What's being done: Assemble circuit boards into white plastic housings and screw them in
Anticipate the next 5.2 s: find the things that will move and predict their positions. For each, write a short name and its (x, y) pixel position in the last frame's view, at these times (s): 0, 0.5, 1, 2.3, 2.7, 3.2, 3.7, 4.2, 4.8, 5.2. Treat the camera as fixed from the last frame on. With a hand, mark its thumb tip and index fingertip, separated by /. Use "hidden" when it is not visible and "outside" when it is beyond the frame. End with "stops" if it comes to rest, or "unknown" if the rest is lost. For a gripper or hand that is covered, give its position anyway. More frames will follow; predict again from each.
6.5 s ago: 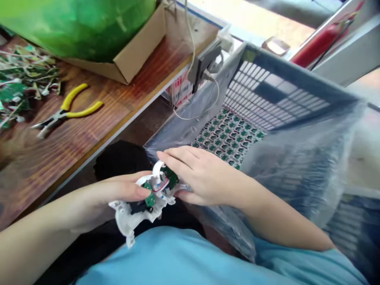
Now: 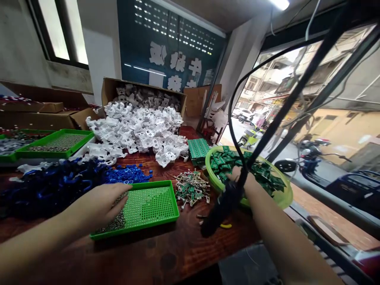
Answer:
white plastic housing: hidden hidden (162, 157) outside (103, 279) (121, 284) outside (122, 282) outside outside
rectangular green circuit board: hidden hidden (249, 175) (146, 264) (160, 252) (128, 255) (131, 255) (128, 256) (120, 264) (107, 259)
left hand: (129, 197)/(133, 189) (167, 155)/(164, 151) (165, 157)/(164, 159) (57, 280)/outside outside/(109, 260) outside/(130, 250) outside/(132, 250) (128, 260)/(132, 252) (114, 274)/(117, 251) (102, 265)/(107, 251)
right hand: (228, 173)/(233, 171) (227, 172)/(232, 172) (254, 183)/(257, 180) (156, 269)/(154, 265) (171, 262)/(166, 259) (136, 270)/(134, 267) (137, 269)/(134, 272) (145, 256)/(146, 241) (116, 279)/(129, 262) (114, 266)/(119, 248)

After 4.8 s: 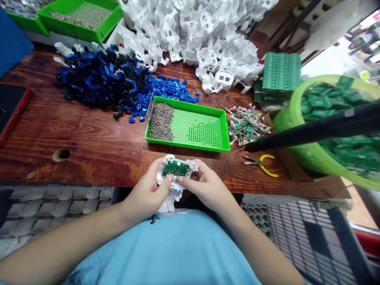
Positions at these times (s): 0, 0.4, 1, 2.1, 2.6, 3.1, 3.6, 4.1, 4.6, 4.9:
white plastic housing: (175, 182) (158, 177) (80, 192) (124, 175) (141, 176) (164, 172) (191, 176) (187, 172) stops
rectangular green circuit board: (176, 169) (163, 160) (95, 169) (131, 156) (143, 157) (163, 157) (184, 162) (184, 158) stops
small round blue button: hidden hidden hidden (136, 181) (148, 182) (162, 180) (183, 183) (181, 178) stops
narrow circuit board with wire: hidden hidden hidden hidden hidden hidden hidden (262, 144) (277, 140) (289, 137)
left hand: (173, 174)/(171, 158) (162, 164)/(162, 155) (97, 194)/(108, 169) (140, 197)/(135, 159) (157, 191)/(147, 157) (170, 183)/(164, 167) (192, 194)/(174, 165) (181, 191)/(170, 159) (179, 191)/(166, 155) (179, 193)/(164, 154)
right hand: (176, 178)/(182, 169) (174, 170)/(174, 157) (125, 116)/(126, 117) (146, 183)/(147, 183) (159, 184)/(157, 181) (233, 184)/(233, 177) (260, 150)/(266, 149) (262, 146)/(267, 142) unknown

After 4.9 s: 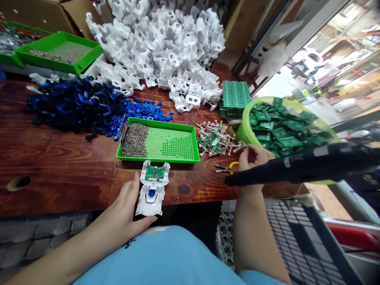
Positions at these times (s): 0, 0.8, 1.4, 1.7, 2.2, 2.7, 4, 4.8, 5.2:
narrow circuit board with wire: (243, 146) (254, 167) (167, 200) (150, 198) (145, 201) (144, 206) (145, 217) (141, 212) (145, 208)
left hand: (151, 209)/(136, 171) (139, 201)/(126, 168) (160, 206)/(172, 195) (153, 204)/(157, 194) (147, 205)/(151, 197) (132, 209)/(140, 199) (133, 220)/(140, 222) (131, 217)/(139, 220) (131, 222)/(141, 213)
right hand: (244, 149)/(244, 146) (257, 172)/(265, 167) (171, 215)/(175, 201) (167, 210)/(169, 188) (153, 208)/(155, 194) (157, 207)/(153, 198) (148, 223)/(147, 193) (152, 217)/(147, 204) (151, 221)/(151, 207)

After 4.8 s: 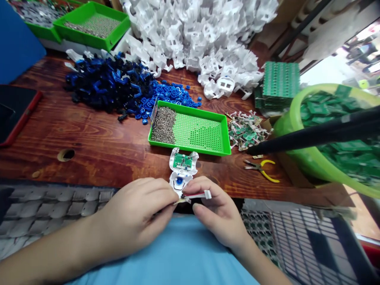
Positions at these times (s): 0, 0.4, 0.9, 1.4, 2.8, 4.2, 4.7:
narrow circuit board with wire: (182, 200) (183, 196) (184, 196) (184, 199) (185, 200) (180, 208) (177, 230)
left hand: (171, 203)/(179, 207) (171, 207)/(178, 200) (171, 209)/(181, 200) (164, 215)/(180, 204) (164, 219)/(177, 206) (170, 211)/(175, 210) (171, 225)/(171, 232)
right hand: (195, 208)/(188, 193) (191, 210)/(193, 197) (195, 206)/(192, 203) (196, 211)/(192, 209) (194, 212)/(190, 210) (189, 212)/(186, 212) (182, 226)/(184, 225)

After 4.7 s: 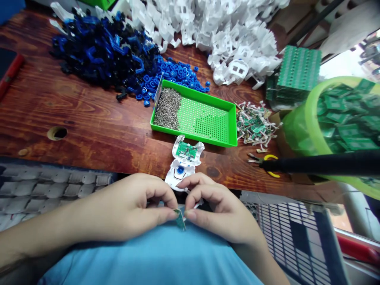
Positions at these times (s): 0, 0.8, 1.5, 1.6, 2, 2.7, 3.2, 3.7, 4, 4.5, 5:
narrow circuit board with wire: (180, 219) (181, 211) (185, 193) (187, 182) (187, 180) (201, 162) (208, 167) (202, 171) (197, 186) (189, 185) (188, 183)
dark blue plastic piece: hidden hidden hidden hidden hidden (114, 89) (114, 92) (189, 201) (190, 192) (179, 185) (183, 184)
left hand: (175, 214)/(173, 220) (171, 202)/(176, 214) (169, 189)/(184, 192) (174, 183)/(185, 182) (176, 185)/(181, 183) (149, 120)/(147, 122) (124, 96)/(117, 100) (174, 198)/(181, 196) (186, 195)/(190, 191) (185, 189)/(192, 187) (187, 192)/(199, 186)
right hand: (185, 215)/(188, 214) (189, 211)/(189, 211) (216, 200)/(225, 180) (208, 199)/(221, 184) (203, 191)/(202, 187) (209, 180)/(213, 169) (215, 182)/(222, 173) (211, 184)/(220, 174) (207, 195)/(212, 187) (202, 194)/(200, 188) (199, 193)/(194, 185)

